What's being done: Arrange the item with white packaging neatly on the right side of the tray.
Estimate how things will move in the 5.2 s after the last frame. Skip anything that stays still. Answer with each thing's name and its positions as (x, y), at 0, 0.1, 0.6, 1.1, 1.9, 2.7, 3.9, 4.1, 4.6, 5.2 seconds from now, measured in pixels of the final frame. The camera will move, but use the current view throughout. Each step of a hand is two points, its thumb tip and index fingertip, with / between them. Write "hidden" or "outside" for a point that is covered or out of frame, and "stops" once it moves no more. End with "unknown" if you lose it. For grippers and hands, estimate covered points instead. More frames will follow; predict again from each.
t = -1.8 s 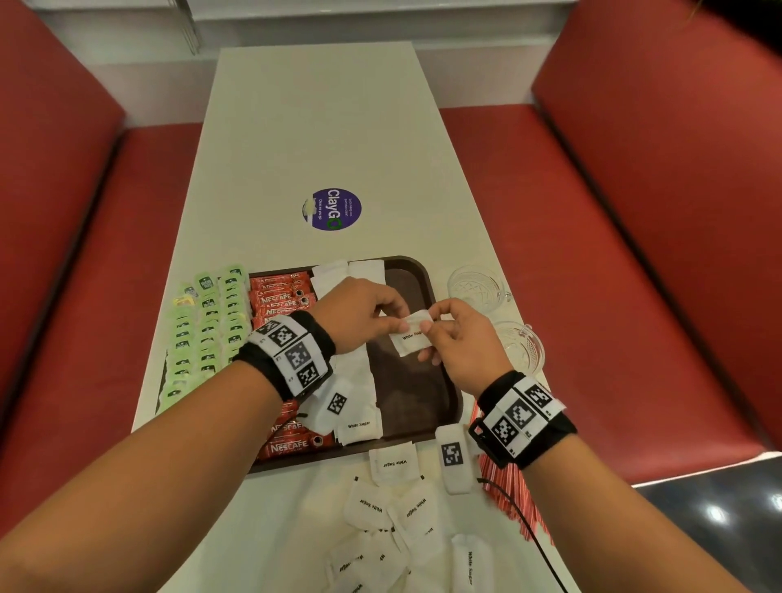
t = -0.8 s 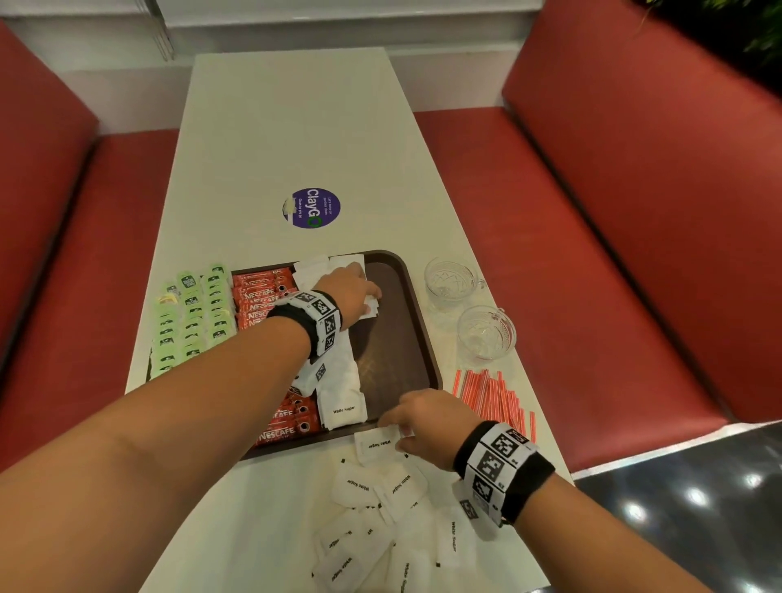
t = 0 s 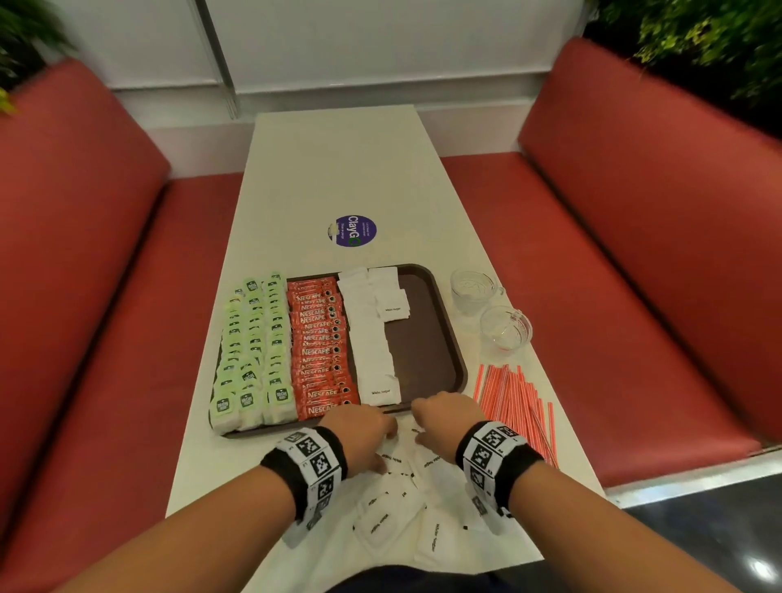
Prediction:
white sugar packet: (406, 425) (406, 427) (407, 434) (398, 388) (407, 316) (469, 307) (401, 319) (406, 317) (402, 317) (396, 318)
white sugar packet: (392, 459) (393, 459) (391, 436) (371, 376) (379, 309) (400, 311) hidden hidden hidden hidden
left hand: (388, 466)/(391, 432) (388, 464)/(387, 437) (387, 442)/(392, 421) (373, 379)/(373, 379) (368, 306)/(370, 304) (397, 310)/(392, 299) (395, 318)/(387, 313) (402, 320)/(407, 306) (435, 345)/(432, 340) (428, 480)/(452, 448)
right hand: (419, 428)/(425, 419) (418, 428)/(420, 414) (420, 435)/(419, 426) (404, 394)/(407, 392) (399, 322)/(400, 319) (457, 308)/(463, 304) (458, 351)/(459, 345) (461, 381)/(462, 371) (461, 479)/(452, 442) (482, 516)/(473, 471)

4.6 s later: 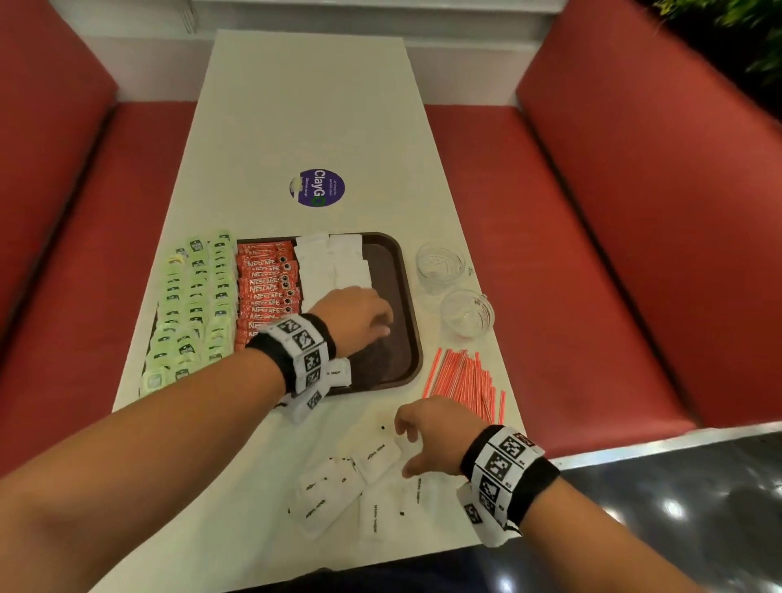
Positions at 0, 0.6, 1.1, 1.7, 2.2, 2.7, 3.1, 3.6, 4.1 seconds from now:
white sugar packet: (378, 454) (379, 453) (373, 404) (373, 334) (364, 308) (365, 305) hidden hidden hidden
white sugar packet: (418, 489) (415, 485) (412, 443) (399, 349) (421, 330) (400, 335) (394, 311) (360, 311) (364, 315)
left hand: (389, 330)/(389, 323) (369, 467)/(399, 434) (374, 421)/(384, 399) (374, 340)/(375, 328) (358, 305)/(355, 293) (359, 306)/(365, 294) (396, 303)/(389, 306) (359, 308)/(358, 299) (356, 313)/(376, 302)
right hand: (401, 471)/(398, 431) (419, 504)/(417, 458) (407, 453)/(409, 446) (382, 351)/(366, 338) (416, 331)/(424, 338) (405, 327)/(400, 316) (395, 299)/(397, 307) (381, 366)/(385, 350) (377, 457)/(377, 416)

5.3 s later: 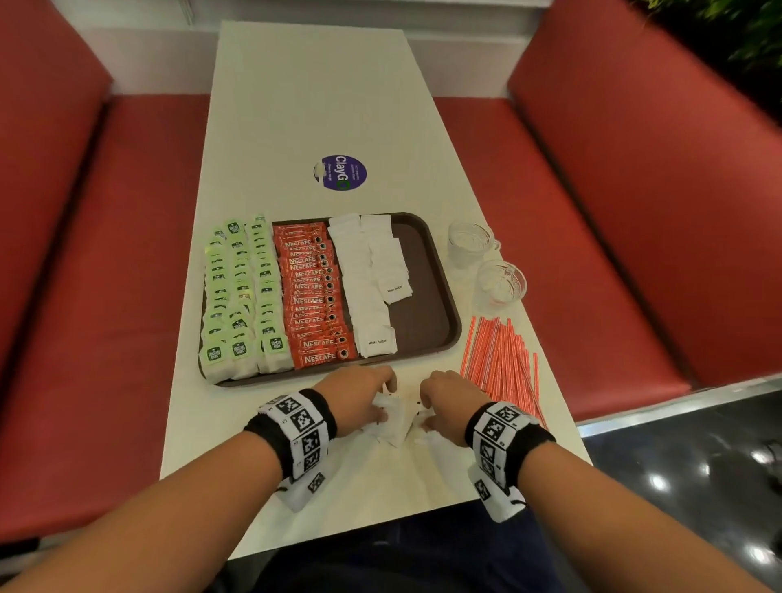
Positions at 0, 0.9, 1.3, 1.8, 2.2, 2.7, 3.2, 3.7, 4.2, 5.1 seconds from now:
white sugar packet: (387, 406) (390, 312) (421, 295) (412, 282) (402, 298) (408, 299) (409, 298) (409, 298) (409, 298) hidden
white sugar packet: hidden (413, 314) (442, 295) (463, 308) (468, 312) (455, 303) (446, 296) (412, 273) (373, 267) (405, 306)
white sugar packet: hidden hidden hidden hidden hidden hidden hidden (453, 284) (414, 291) (445, 297)
left hand: (388, 414)/(392, 389) (399, 310)/(394, 305) (411, 286)/(415, 283) (405, 273)/(397, 276) (397, 288)/(389, 288) (406, 309)/(409, 284) (436, 261)/(426, 269) (403, 265)/(401, 268) (363, 259)/(360, 260) (403, 314)/(399, 301)
right hand: (426, 420)/(425, 401) (401, 324)/(407, 319) (431, 302)/(434, 297) (466, 307)/(461, 305) (474, 310)/(466, 313) (460, 304)/(454, 309) (452, 293)/(443, 299) (441, 283)/(431, 282) (415, 302)/(415, 312) (445, 297)/(437, 290)

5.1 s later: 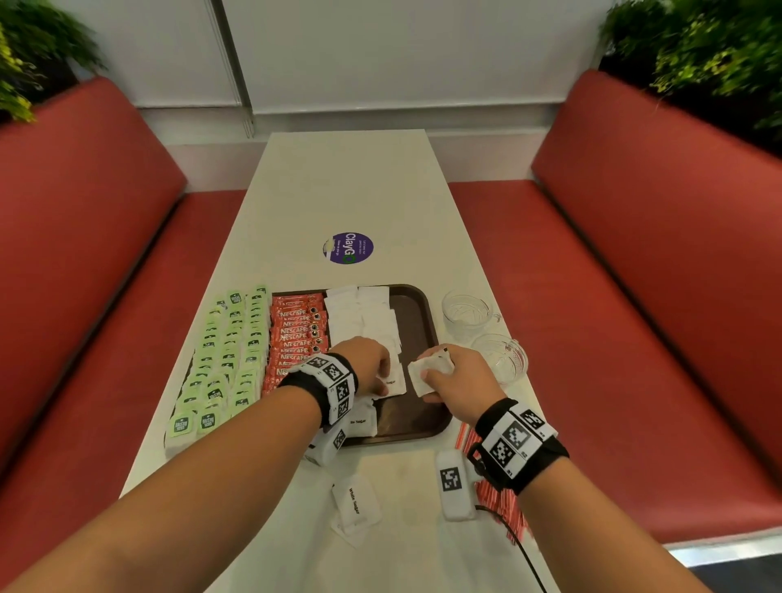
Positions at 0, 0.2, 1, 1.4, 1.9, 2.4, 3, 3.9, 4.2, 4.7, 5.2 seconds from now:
white sugar packet: (428, 373) (424, 367) (393, 365) (395, 388) (392, 394) (386, 396) (386, 396) hidden hidden hidden hidden
white sugar packet: hidden hidden (428, 362) (438, 363) (427, 380) (420, 383) (418, 398) (433, 385) (421, 397) (387, 421) (386, 417)
white sugar packet: (356, 501) (356, 501) (356, 501) (356, 501) (356, 501) (357, 500) (368, 454) (394, 405) (391, 408) hidden hidden
white sugar packet: (348, 529) (348, 529) (348, 529) (348, 529) (348, 529) (348, 529) (348, 529) (348, 529) (348, 529) (350, 512) (333, 493)
left hand: (388, 390)/(385, 375) (399, 382)/(394, 365) (393, 364)/(390, 355) (394, 378)/(392, 373) (390, 382)/(385, 371) (360, 484)/(375, 462) (369, 463)/(367, 451) (390, 389)/(391, 389) (392, 387)/(387, 381) (367, 499)/(382, 457) (370, 452)/(362, 446)
right hand: (428, 373)/(417, 364) (420, 361)/(424, 358) (404, 357)/(407, 366) (432, 361)/(431, 367) (424, 368)/(424, 365) (428, 374)/(428, 375) (405, 401)/(407, 402) (448, 380)/(432, 375) (433, 389)/(426, 385) (393, 410)/(396, 412) (399, 393)/(407, 379)

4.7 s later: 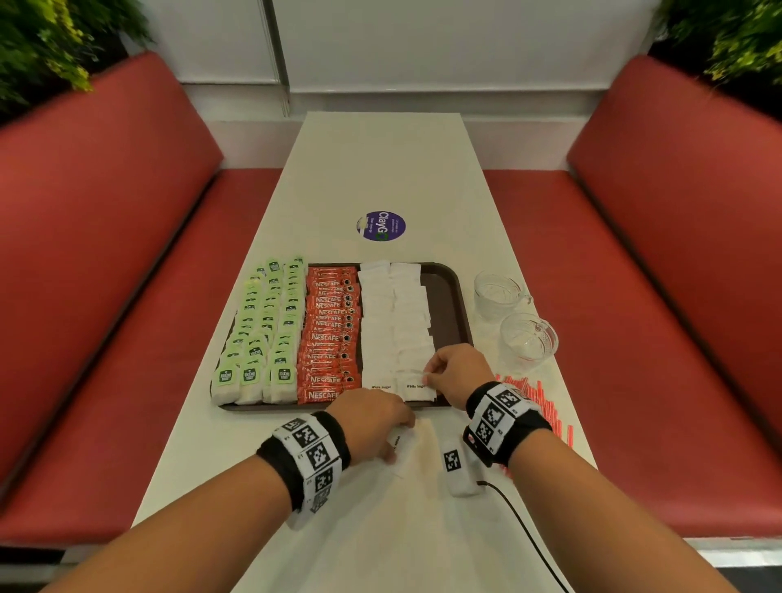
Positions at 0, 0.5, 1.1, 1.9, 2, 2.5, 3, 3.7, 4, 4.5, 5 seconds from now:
white sugar packet: (401, 440) (392, 416) (408, 366) hidden hidden hidden hidden hidden hidden hidden hidden
left hand: (395, 456)/(410, 420) (401, 413)/(393, 408) (403, 358)/(407, 345) (404, 318)/(396, 318) (393, 316)/(380, 312) (395, 310)/(387, 305) (379, 286)/(381, 284) (355, 279)/(356, 277) (357, 281)/(360, 275) (370, 370)/(355, 365) (374, 380)/(360, 371)
right hand: (423, 378)/(426, 379) (429, 363)/(437, 351) (416, 368)/(419, 372) (444, 326)/(439, 330) (441, 324)/(438, 329) (438, 314)/(433, 324) (434, 309)/(434, 298) (419, 310)/(413, 293) (422, 311)/(412, 296) (426, 358)/(445, 353) (435, 377)/(445, 353)

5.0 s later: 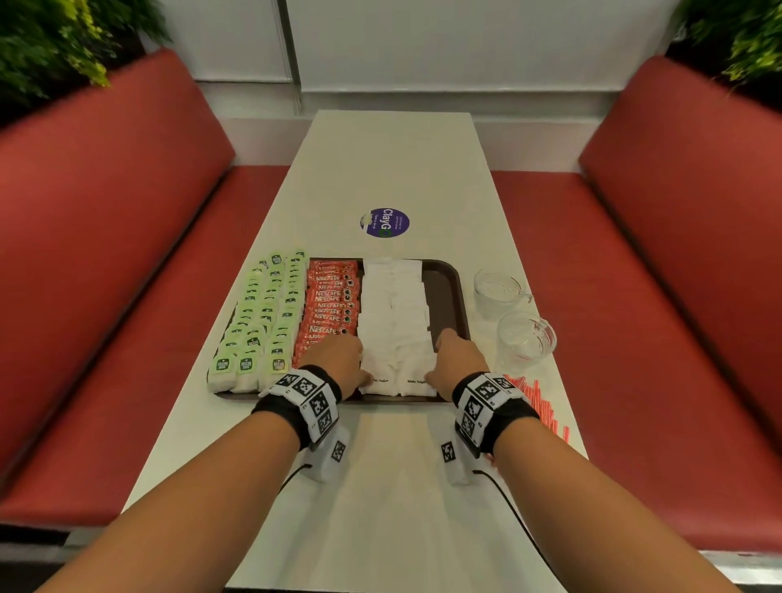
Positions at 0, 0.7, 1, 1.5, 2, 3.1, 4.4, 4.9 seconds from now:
left hand: (369, 375)/(356, 365) (328, 376)/(331, 371) (325, 371)/(328, 368) (382, 381)/(373, 359) (362, 328)/(348, 330) (362, 288)/(359, 293) (312, 254)/(322, 251) (323, 278)/(327, 270)
right hand: (431, 374)/(442, 350) (411, 378)/(434, 348) (412, 384)/(416, 343) (409, 384)/(412, 342) (430, 327)/(435, 335) (420, 302)/(425, 305) (402, 277)/(405, 268) (342, 322)/(338, 305)

